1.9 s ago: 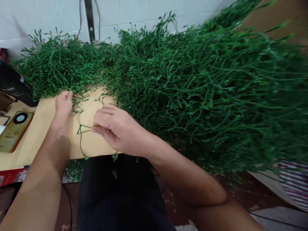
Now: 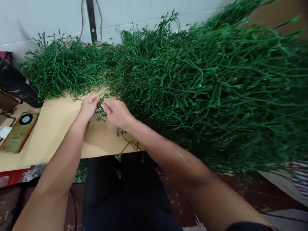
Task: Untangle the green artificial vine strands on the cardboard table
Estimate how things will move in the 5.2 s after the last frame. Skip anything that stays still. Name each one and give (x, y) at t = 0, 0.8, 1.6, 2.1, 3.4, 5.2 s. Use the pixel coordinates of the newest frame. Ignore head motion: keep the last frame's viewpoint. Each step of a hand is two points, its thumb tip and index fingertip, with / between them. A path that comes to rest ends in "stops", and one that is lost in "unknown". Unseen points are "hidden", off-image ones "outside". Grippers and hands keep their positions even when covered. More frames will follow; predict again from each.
small tangled bunch of green vine strands: (100, 109) (101, 109) (93, 106) (100, 110) (102, 110) (106, 112)
left hand: (101, 97)/(97, 104) (104, 97)/(98, 104) (85, 91)/(84, 99) (104, 102)/(101, 103) (111, 103)/(108, 102) (99, 109)/(100, 110)
right hand: (102, 105)/(107, 111) (100, 106)/(104, 110) (112, 110)/(115, 120) (110, 105)/(110, 110) (108, 106)/(113, 110) (107, 113)/(114, 120)

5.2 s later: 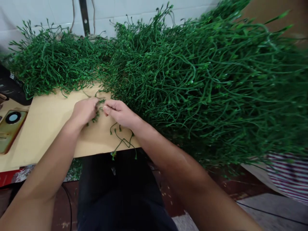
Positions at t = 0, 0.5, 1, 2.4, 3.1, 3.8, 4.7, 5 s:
small tangled bunch of green vine strands: (98, 109) (88, 106) (95, 105) (91, 101) (88, 104) (85, 103) (90, 104) (90, 101)
left hand: (92, 106)/(93, 107) (96, 97)/(92, 98) (101, 96)/(99, 100) (78, 80)/(94, 87) (82, 83)/(98, 88) (67, 81)/(84, 81) (84, 84)/(98, 87) (88, 88)/(99, 86)

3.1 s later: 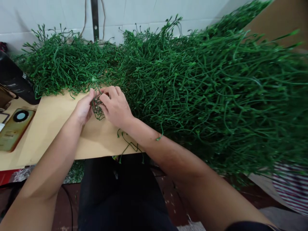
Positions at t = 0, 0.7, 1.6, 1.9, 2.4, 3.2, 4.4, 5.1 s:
left hand: (93, 85)/(106, 91) (77, 83)/(94, 83) (94, 87)/(107, 90) (98, 91)/(108, 90) (88, 85)/(102, 90) (87, 82)/(96, 97) (104, 92)/(107, 94) (96, 94)/(99, 97)
right hand: (101, 103)/(98, 102) (100, 113)/(99, 117) (100, 105)/(97, 101) (102, 104)/(100, 101) (100, 107)/(97, 108) (100, 111)/(101, 116) (102, 104)/(101, 104) (101, 105)/(99, 110)

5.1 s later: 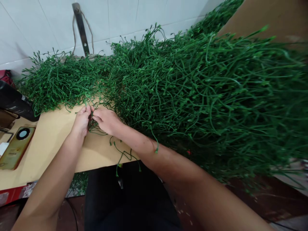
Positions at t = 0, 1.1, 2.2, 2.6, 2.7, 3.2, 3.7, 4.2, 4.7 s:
small tangled bunch of green vine strands: (94, 122) (100, 124) (101, 122) (97, 124) (95, 125) (91, 114) stops
left hand: (90, 106)/(92, 109) (96, 108)/(100, 110) (95, 105)/(98, 105) (97, 106)/(95, 111) (94, 106)/(93, 110) (77, 103)/(79, 106) (77, 101)/(80, 104) (74, 102)/(80, 105) (73, 102)/(78, 106)
right hand: (95, 117)/(94, 121) (91, 112)/(98, 110) (101, 100)/(103, 105) (95, 109)/(93, 115) (95, 114)/(90, 118) (99, 116)/(100, 116) (90, 120)/(93, 118) (92, 125)/(90, 120) (99, 122)/(94, 119)

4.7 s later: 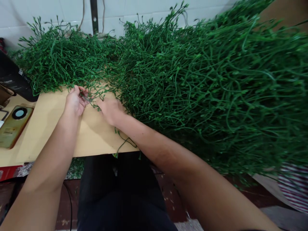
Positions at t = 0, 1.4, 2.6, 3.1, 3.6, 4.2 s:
small tangled bunch of green vine strands: (92, 99) (90, 100) (87, 103) (85, 104) (88, 105) (85, 105)
left hand: (75, 83)/(81, 89) (72, 86)/(78, 89) (78, 86)/(83, 90) (62, 84)/(68, 89) (69, 86)/(74, 89) (72, 79)/(77, 89)

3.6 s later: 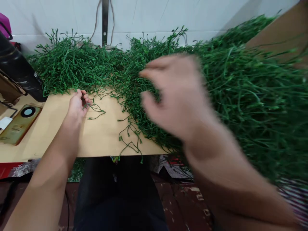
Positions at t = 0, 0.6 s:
left hand: (78, 89)/(83, 92) (81, 83)/(86, 92)
right hand: (127, 101)/(124, 90) (97, 114)/(93, 114)

